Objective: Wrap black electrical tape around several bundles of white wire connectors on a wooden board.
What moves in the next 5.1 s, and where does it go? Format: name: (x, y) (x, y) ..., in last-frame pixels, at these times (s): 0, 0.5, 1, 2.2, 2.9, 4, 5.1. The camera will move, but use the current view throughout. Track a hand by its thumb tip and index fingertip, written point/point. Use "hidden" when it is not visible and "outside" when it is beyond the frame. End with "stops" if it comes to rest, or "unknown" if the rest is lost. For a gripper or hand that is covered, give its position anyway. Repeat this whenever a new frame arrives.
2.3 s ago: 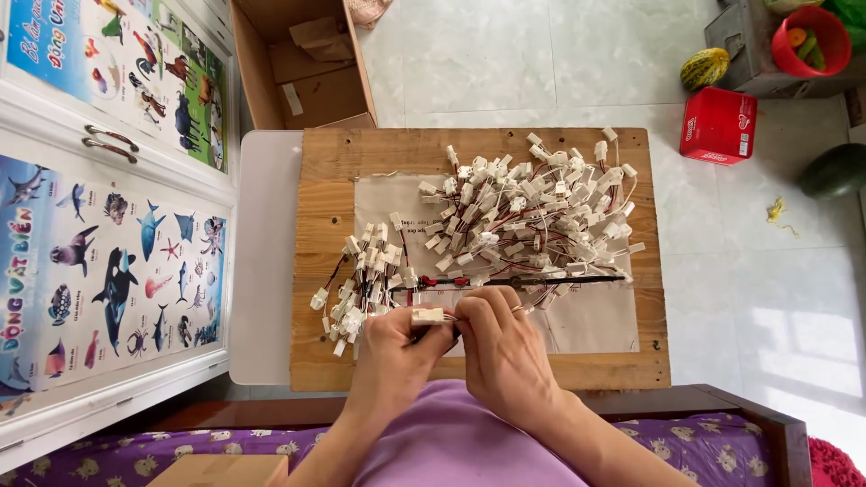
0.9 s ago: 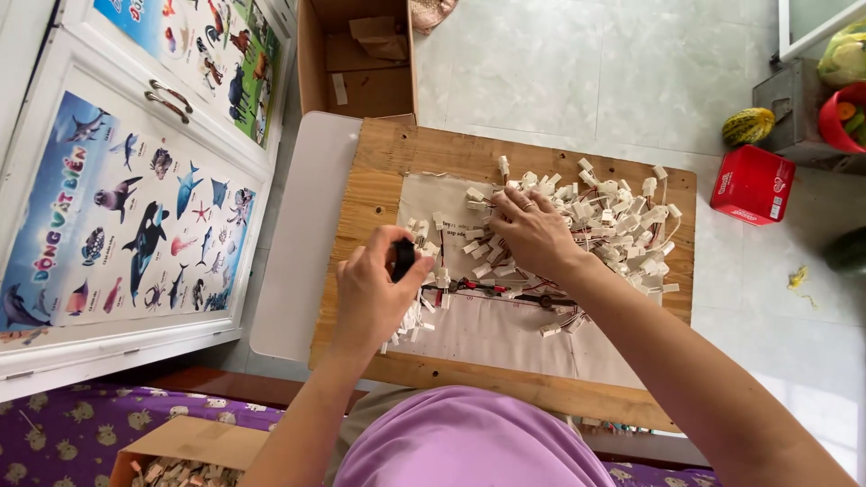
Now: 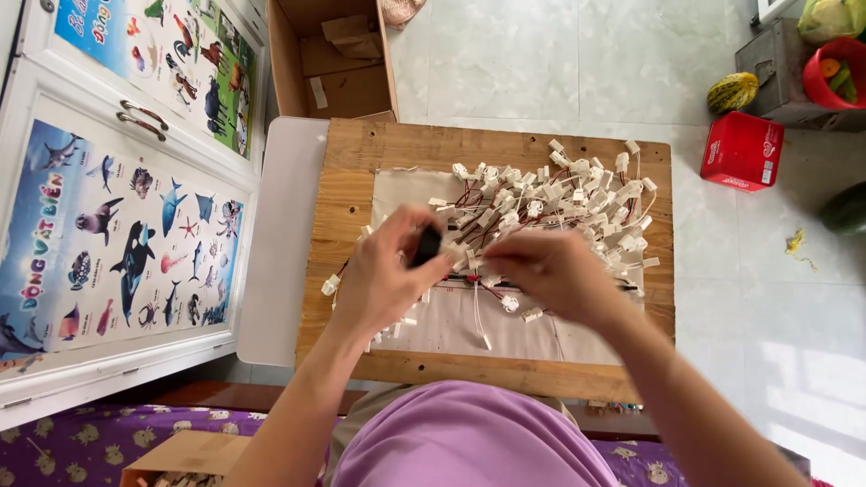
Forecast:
black electrical tape roll: (426, 246) (392, 279) (453, 311) (471, 278) (469, 286) (433, 320) (367, 257)
wire bundle with white connectors: (480, 260) (441, 281) (460, 283) (476, 294) (462, 314) (462, 299) (393, 285)
left hand: (459, 251)/(438, 229) (414, 282)/(400, 262) (456, 295)/(402, 236) (428, 258)/(383, 172) (449, 307)/(374, 222) (455, 314)/(454, 300) (396, 256)/(369, 240)
right hand: (492, 268)/(485, 258) (458, 290)/(458, 283) (473, 297)/(468, 293) (485, 305)/(479, 302) (490, 325)/(488, 331) (468, 309)/(460, 294) (471, 210)/(464, 203)

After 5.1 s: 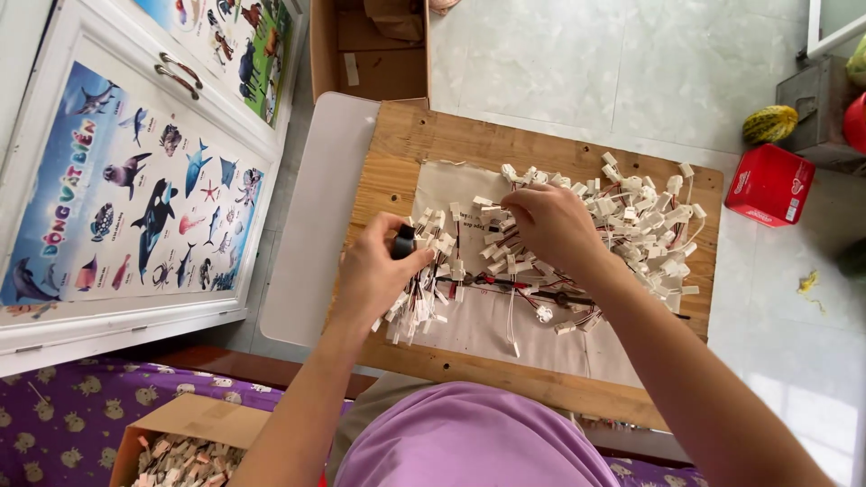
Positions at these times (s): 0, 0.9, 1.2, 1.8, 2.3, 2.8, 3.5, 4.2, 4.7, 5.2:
black electrical tape roll: (402, 242) (526, 206) (433, 250) (482, 306) (487, 307) (484, 305) (535, 294) (509, 271) (483, 313) (456, 265)
wire bundle with white connectors: hidden (556, 227) (485, 271) (488, 278) (494, 278) (498, 276) (523, 253) (504, 273) (499, 290) (499, 299)
left hand: (432, 244)/(405, 225) (560, 230)/(536, 193) (467, 263)/(452, 234) (487, 315)/(448, 239) (493, 291)/(446, 226) (491, 281)/(447, 226) (543, 324)/(462, 197) (509, 304)/(470, 222) (492, 297)/(490, 303) (466, 263)/(458, 245)
right hand: (510, 209)/(503, 201) (551, 248)/(547, 225) (499, 282)/(496, 276) (505, 293)/(502, 288) (503, 296)/(503, 291) (507, 303)/(496, 288) (546, 262)/(539, 251) (528, 293)/(517, 290) (511, 293)/(508, 281) (504, 295)/(483, 294)

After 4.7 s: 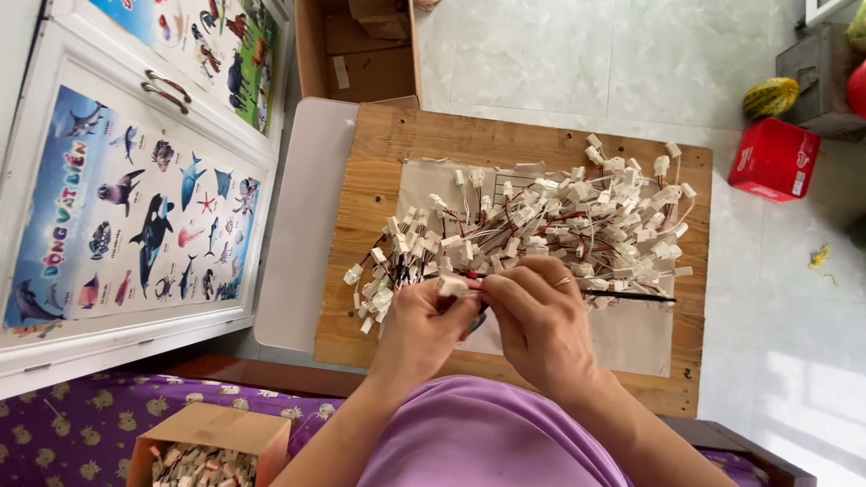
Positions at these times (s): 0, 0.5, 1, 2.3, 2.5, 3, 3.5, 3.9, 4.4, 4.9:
black electrical tape roll: (467, 314) (430, 270) (380, 257) (417, 258) (411, 264) (477, 303) (475, 299) (477, 300) (497, 276) (494, 308)
wire bundle with white connectors: (479, 291) (478, 300) (410, 276) hidden hidden hidden hidden hidden hidden hidden
wire bundle with white connectors: hidden hidden hidden (472, 268) (472, 271) (479, 276) (482, 273) (484, 276) (491, 298) (489, 289)
left hand: (474, 298)/(474, 303) (439, 267)/(431, 249) (410, 254)/(392, 239) (437, 267)/(428, 247) (435, 277)/(421, 256) (483, 294)/(430, 227) (480, 278)/(432, 217) (475, 273)/(441, 218) (496, 253)/(450, 158) (478, 323)/(418, 230)
right hand: (488, 293)/(484, 282) (483, 295)/(463, 296) (481, 244)/(460, 232) (483, 278)/(478, 269) (489, 280)/(487, 270) (494, 290)/(491, 286) (490, 296)/(488, 291) (493, 295)/(491, 287) (504, 318)/(499, 308) (520, 288)/(508, 289)

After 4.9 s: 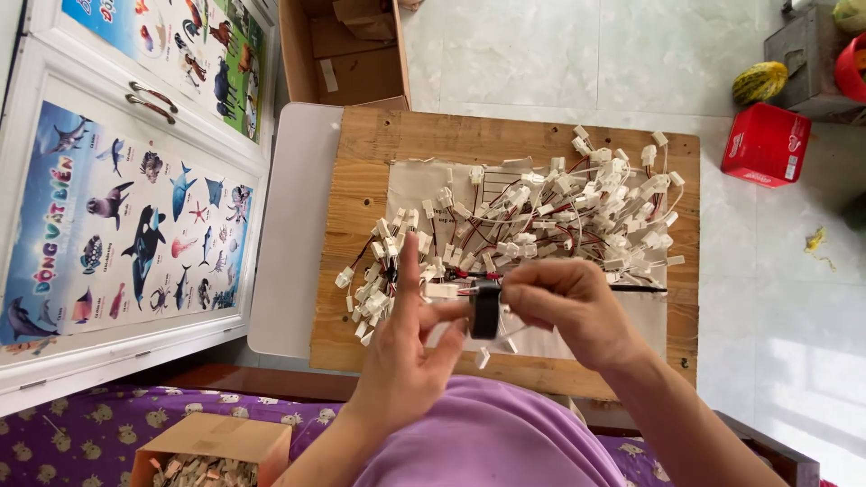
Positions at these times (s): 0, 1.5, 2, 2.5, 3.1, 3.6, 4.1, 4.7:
black electrical tape roll: (484, 310) (486, 272) (467, 228) (356, 225) (468, 216) (417, 272) (467, 303) (469, 298)
wire bundle with white connectors: (482, 291) (505, 257) (532, 217) (386, 265) hidden hidden hidden hidden
wire bundle with white connectors: hidden hidden hidden hidden (505, 235) (465, 275) (474, 277) (481, 275)
left hand: (469, 325)/(406, 235) (500, 265)/(496, 261) (467, 207)/(477, 203) (393, 226)/(378, 203) (501, 232)/(482, 215) (436, 279)/(427, 262) (471, 300)/(418, 234) (478, 275)/(431, 226)
right hand: (512, 289)/(500, 290) (515, 256)/(515, 247) (555, 221)/(537, 211) (486, 221)/(507, 234) (504, 250)/(495, 234) (481, 288)/(487, 279) (491, 297)/(487, 291) (486, 298)/(485, 284)

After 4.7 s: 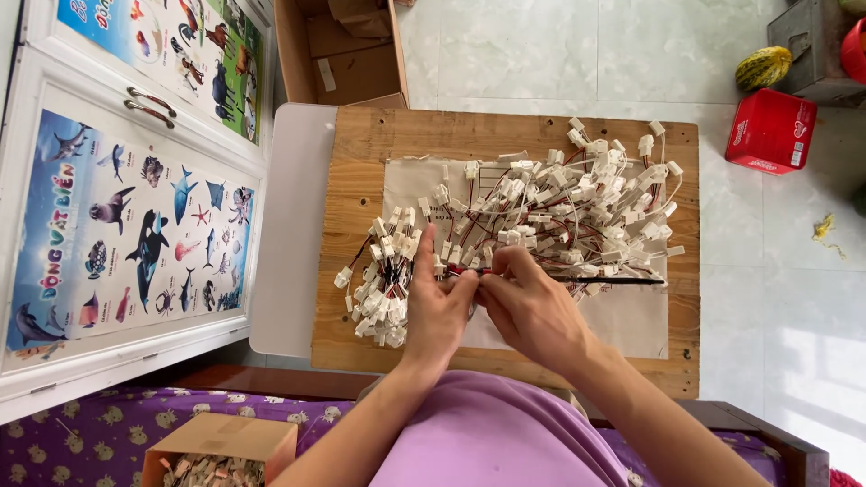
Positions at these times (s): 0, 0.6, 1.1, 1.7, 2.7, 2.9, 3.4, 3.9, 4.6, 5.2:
black electrical tape roll: (467, 298) (483, 288) (480, 314) (482, 301) (428, 286) (432, 277) (370, 257) (405, 228) (416, 261) (467, 303)
wire bundle with white connectors: (478, 275) (475, 314) (477, 287) (491, 278) (476, 306) (468, 300) (401, 280) hidden hidden hidden
wire bundle with white connectors: hidden hidden hidden hidden hidden hidden hidden (479, 226) (461, 275) (471, 277)
left hand: (475, 275)/(427, 227) (477, 254)/(439, 184) (450, 315)/(416, 237) (475, 313)/(434, 251) (443, 293)/(444, 280) (458, 288)/(442, 261) (405, 262)/(376, 244) (444, 229)/(413, 215) (444, 276)/(419, 243) (472, 294)/(426, 227)
right hand: (483, 297)/(482, 283) (495, 341)/(499, 342) (515, 304)/(503, 310) (518, 296)/(502, 296) (491, 308)/(477, 304) (476, 322)/(468, 313) (484, 218)/(475, 209) (484, 224)/(477, 218) (478, 285)/(483, 278) (487, 297)/(487, 294)

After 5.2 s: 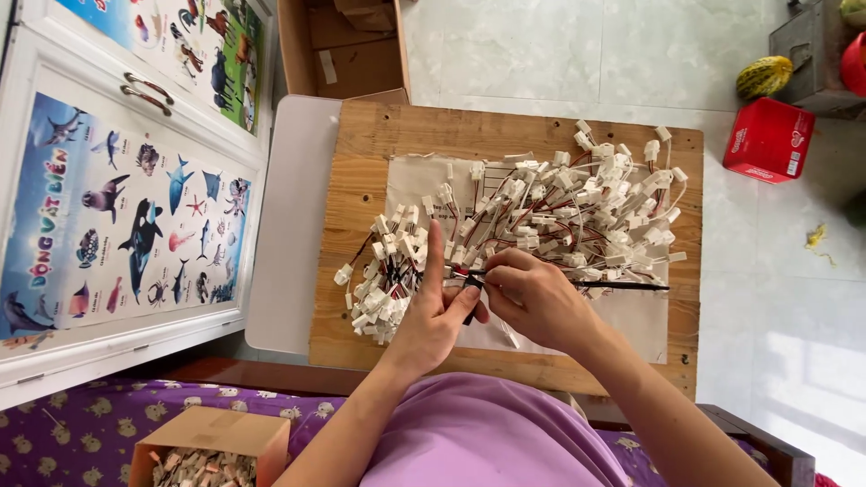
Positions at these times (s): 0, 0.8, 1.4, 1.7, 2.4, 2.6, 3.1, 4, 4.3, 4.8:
black electrical tape roll: (470, 300) (486, 284) (489, 297) (516, 320) (459, 324) (459, 355) (426, 274) (401, 237) (427, 249) (413, 270)
wire bundle with white connectors: (474, 275) (482, 309) (480, 319) (510, 280) (486, 305) (465, 326) (474, 301) hidden hidden hidden
wire bundle with white connectors: hidden hidden hidden hidden hidden hidden hidden (484, 231) (486, 263) (469, 277)
left hand: (474, 291)/(430, 223) (476, 270)/(444, 185) (441, 240)/(433, 190) (521, 380)/(443, 246) (479, 308)/(478, 301) (475, 315)/(481, 328) (461, 277)/(442, 258) (440, 236)/(410, 223) (455, 251)/(434, 239) (440, 271)/(422, 254)
right hand: (489, 295)/(489, 292) (497, 331)/(501, 326) (507, 335)/(500, 340) (531, 299)/(517, 300) (494, 306)/(487, 291) (479, 327)/(470, 312) (478, 315)/(469, 310) (476, 239)/(479, 238) (493, 272)/(485, 261) (483, 284)/(484, 279)

